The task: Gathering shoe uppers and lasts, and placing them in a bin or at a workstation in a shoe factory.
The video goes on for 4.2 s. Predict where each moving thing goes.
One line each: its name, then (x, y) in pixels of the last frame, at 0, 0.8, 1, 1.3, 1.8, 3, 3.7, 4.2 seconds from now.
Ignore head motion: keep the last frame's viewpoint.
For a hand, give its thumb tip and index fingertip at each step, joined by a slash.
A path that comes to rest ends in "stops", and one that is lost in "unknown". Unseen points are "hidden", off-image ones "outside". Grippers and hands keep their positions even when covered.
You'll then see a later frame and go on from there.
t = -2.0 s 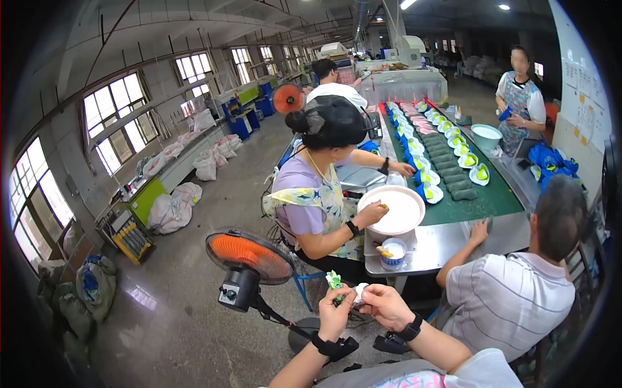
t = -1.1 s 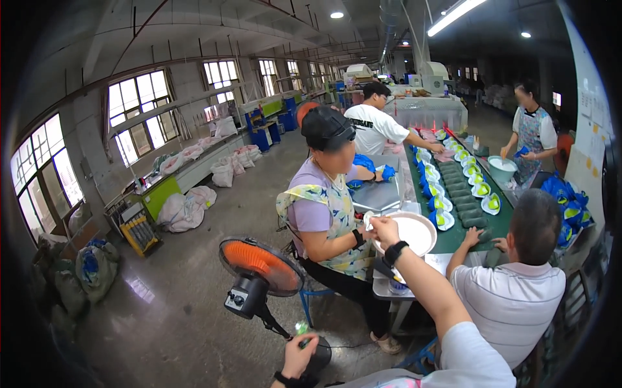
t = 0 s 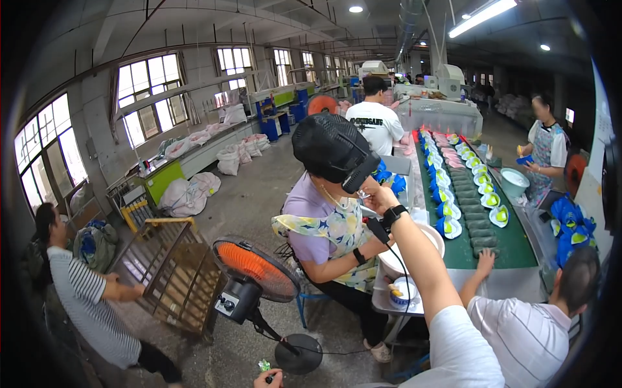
green chewing gum pack: (264, 368) (289, 358) (328, 362) outside hidden hidden hidden hidden
silver gum wrapper: (363, 197) (354, 299) (369, 386) outside hidden hidden hidden hidden
left hand: (281, 374)/(281, 372) (301, 369)/(304, 365) (330, 377)/(331, 375) outside unknown
right hand: (365, 188)/(363, 190) (361, 296)/(359, 300) (369, 385)/(368, 387) outside unknown

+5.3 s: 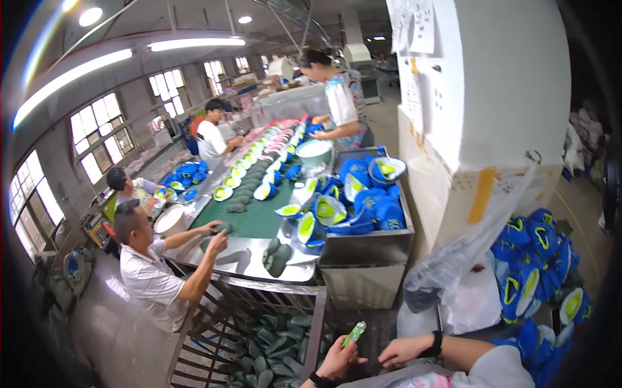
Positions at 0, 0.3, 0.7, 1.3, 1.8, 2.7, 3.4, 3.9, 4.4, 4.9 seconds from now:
green chewing gum pack: (355, 335) (318, 350) (310, 352) (328, 342) (324, 350) (331, 350) (361, 358) (351, 350) (337, 357) (214, 348)
left hand: (353, 344)/(354, 340) (320, 356)/(324, 353) (314, 357)/(316, 352) (330, 348)/(332, 345) (327, 358)/(327, 351) (328, 360)/(331, 360) (354, 364)/(357, 363) (340, 365)/(339, 355) (334, 364)/(335, 362) (222, 352)/(230, 357)
right hand: (386, 365)/(387, 363) (473, 290)/(472, 287) (455, 226)/(453, 227) (460, 258)/(461, 256) (435, 273)/(433, 273) (426, 302)/(425, 304) (378, 359)/(366, 349) (366, 347)/(358, 340) (351, 353)/(341, 341) (346, 350)/(340, 347)

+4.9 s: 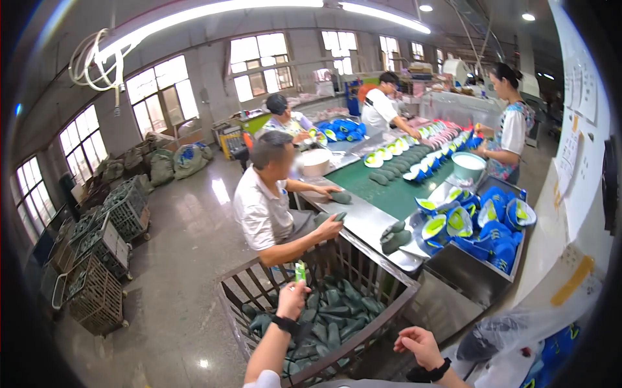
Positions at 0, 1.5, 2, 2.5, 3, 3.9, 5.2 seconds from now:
green chewing gum pack: (300, 274) (294, 258) (299, 265) (310, 269) (303, 270) (313, 269) (381, 305)
left hand: (305, 281)/(307, 288) (296, 266)/(292, 269) (302, 271)/(300, 277) (312, 276)/(308, 282) (307, 275)/(302, 275) (319, 278)/(320, 280) (377, 312)/(382, 316)

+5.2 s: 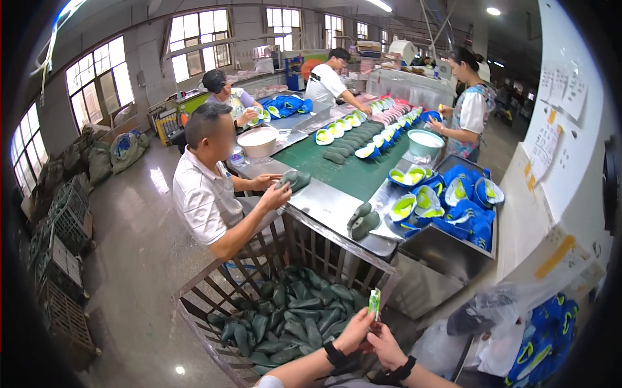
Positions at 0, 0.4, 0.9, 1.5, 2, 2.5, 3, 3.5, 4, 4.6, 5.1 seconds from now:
green chewing gum pack: (374, 304) (371, 318) (395, 360) (277, 260) (256, 272) (253, 275) (284, 294) (302, 297) (303, 324) (306, 354) (336, 381)
left hand: (372, 313)/(377, 315) (371, 324)/(380, 321) (390, 371)/(398, 366) (280, 263)/(284, 267) (261, 277)/(265, 277) (254, 281)/(260, 281) (289, 300)/(294, 302) (303, 304)/(309, 306) (308, 334)/(309, 332) (313, 362)/(311, 366) outside
right hand: (369, 334)/(372, 323) (373, 334)/(378, 328) (387, 370)/(381, 364) outside outside outside outside outside outside outside outside

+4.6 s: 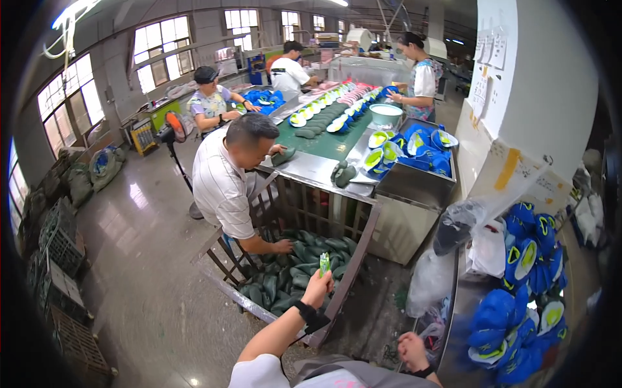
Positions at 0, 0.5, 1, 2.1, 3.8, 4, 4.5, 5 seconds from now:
green chewing gum pack: (324, 265) (354, 282) (423, 321) (432, 339) (435, 386) (378, 383) (390, 348) (438, 339)
left hand: (331, 271)/(330, 277) (356, 293)/(357, 292) (421, 326)/(420, 329) (433, 342)/(430, 346) outside outside/(382, 387) (390, 355)/(391, 357) (438, 346)/(434, 346)
right hand: (404, 341)/(400, 342) (399, 385)/(399, 378) outside outside outside outside outside/(415, 386) (448, 342)/(444, 345)

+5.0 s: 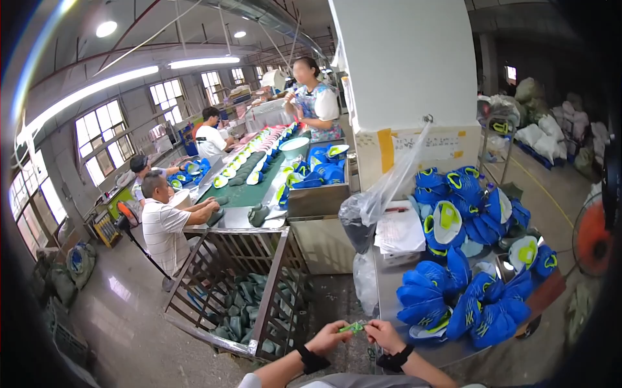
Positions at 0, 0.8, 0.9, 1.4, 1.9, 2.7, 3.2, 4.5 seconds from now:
green chewing gum pack: (353, 327) (392, 275) (390, 272) (396, 264) (404, 253) (395, 244) hidden hidden
left hand: (353, 333)/(352, 335) (377, 253)/(377, 255) (383, 248)/(383, 252) (384, 242)/(389, 237) (385, 241)/(390, 236) (387, 231)/(386, 231) (369, 254)/(373, 251) (428, 355)/(446, 337)
right hand: (366, 327)/(365, 332) (397, 282)/(396, 287) (394, 278)/(392, 282) (398, 271)/(397, 274) (405, 258)/(404, 260) (394, 247)/(401, 251) (370, 270)/(370, 267) (443, 373)/(452, 366)

